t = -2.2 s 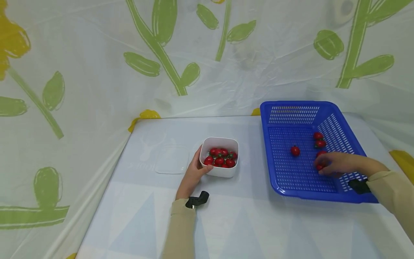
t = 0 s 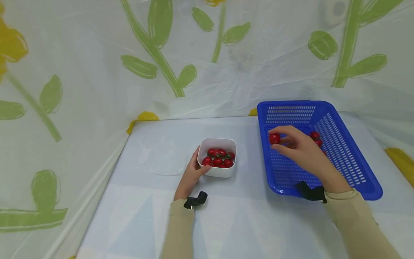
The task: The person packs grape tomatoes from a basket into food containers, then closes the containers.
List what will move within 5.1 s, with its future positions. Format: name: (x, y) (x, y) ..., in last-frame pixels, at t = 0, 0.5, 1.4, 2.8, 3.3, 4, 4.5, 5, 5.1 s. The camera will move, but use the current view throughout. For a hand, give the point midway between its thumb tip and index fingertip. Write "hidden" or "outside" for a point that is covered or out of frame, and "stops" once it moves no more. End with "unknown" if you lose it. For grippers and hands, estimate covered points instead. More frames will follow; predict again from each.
red grape tomato: (274, 139) (259, 139) (241, 142) (224, 156) (224, 154) hidden hidden hidden hidden
right hand: (271, 140) (256, 137) (237, 141) (219, 158) (221, 156) (229, 154) (259, 157) (287, 149) (292, 147)

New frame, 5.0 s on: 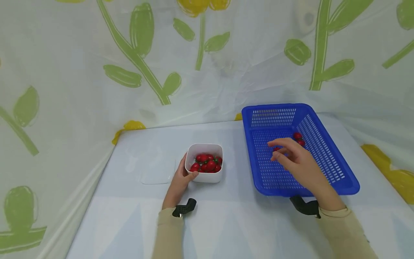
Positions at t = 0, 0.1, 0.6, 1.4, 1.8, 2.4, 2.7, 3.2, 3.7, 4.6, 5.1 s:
red grape tomato: (276, 150) (276, 150) (276, 150) (276, 150) (276, 150) (273, 152) (273, 153) (272, 155) (273, 155) (271, 145) (265, 143)
right hand: (271, 150) (275, 147) (276, 140) (276, 146) (276, 148) (272, 154) (271, 156) (270, 159) (271, 160) (270, 148) (262, 146)

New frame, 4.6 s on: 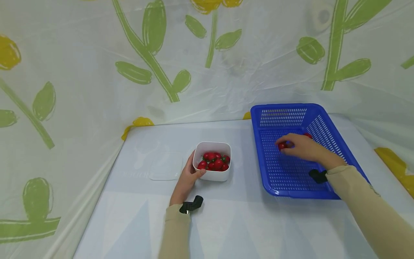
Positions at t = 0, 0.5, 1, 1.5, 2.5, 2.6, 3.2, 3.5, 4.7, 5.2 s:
red grape tomato: (282, 145) (276, 143) (271, 145) (259, 145) (227, 149) (225, 150) (215, 159) (214, 161) (216, 161) hidden
right hand: (279, 148) (272, 146) (267, 147) (255, 147) (223, 149) (222, 150) (211, 160) (210, 163) (212, 160) (214, 158)

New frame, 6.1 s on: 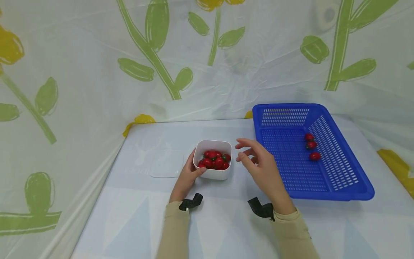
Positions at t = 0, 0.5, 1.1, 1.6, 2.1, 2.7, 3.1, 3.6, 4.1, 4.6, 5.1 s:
red grape tomato: (314, 156) (314, 156) (314, 156) (314, 156) (314, 156) (312, 152) (309, 153) (309, 149) (298, 144) (283, 140) (260, 144)
right hand: (238, 147) (261, 144) (289, 147) (303, 148) (307, 147) (305, 156) (305, 159) (305, 153) (295, 146) (280, 140) (257, 143)

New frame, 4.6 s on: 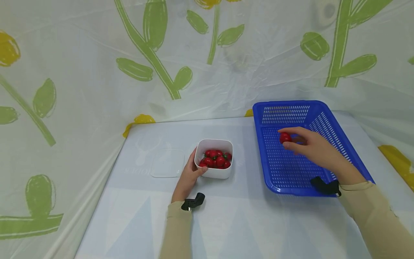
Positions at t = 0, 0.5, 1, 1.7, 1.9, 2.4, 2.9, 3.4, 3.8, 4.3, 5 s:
red grape tomato: (285, 138) (262, 143) (234, 152) (222, 158) (222, 159) stops
right hand: (281, 139) (259, 142) (231, 153) (219, 159) (219, 160) (219, 162) (219, 161) (219, 159) (232, 152) (262, 138) (298, 129)

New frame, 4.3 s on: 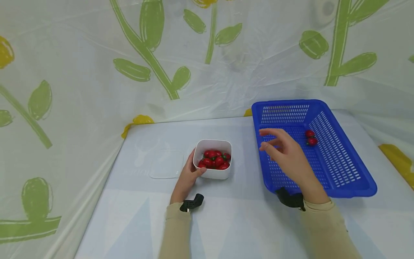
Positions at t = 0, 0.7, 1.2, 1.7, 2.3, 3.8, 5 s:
red grape tomato: (312, 141) (312, 141) (312, 141) (312, 141) (309, 144) (290, 134) (250, 141)
right hand: (261, 138) (297, 129) (306, 133) (309, 135) (305, 141) (288, 131) (248, 139)

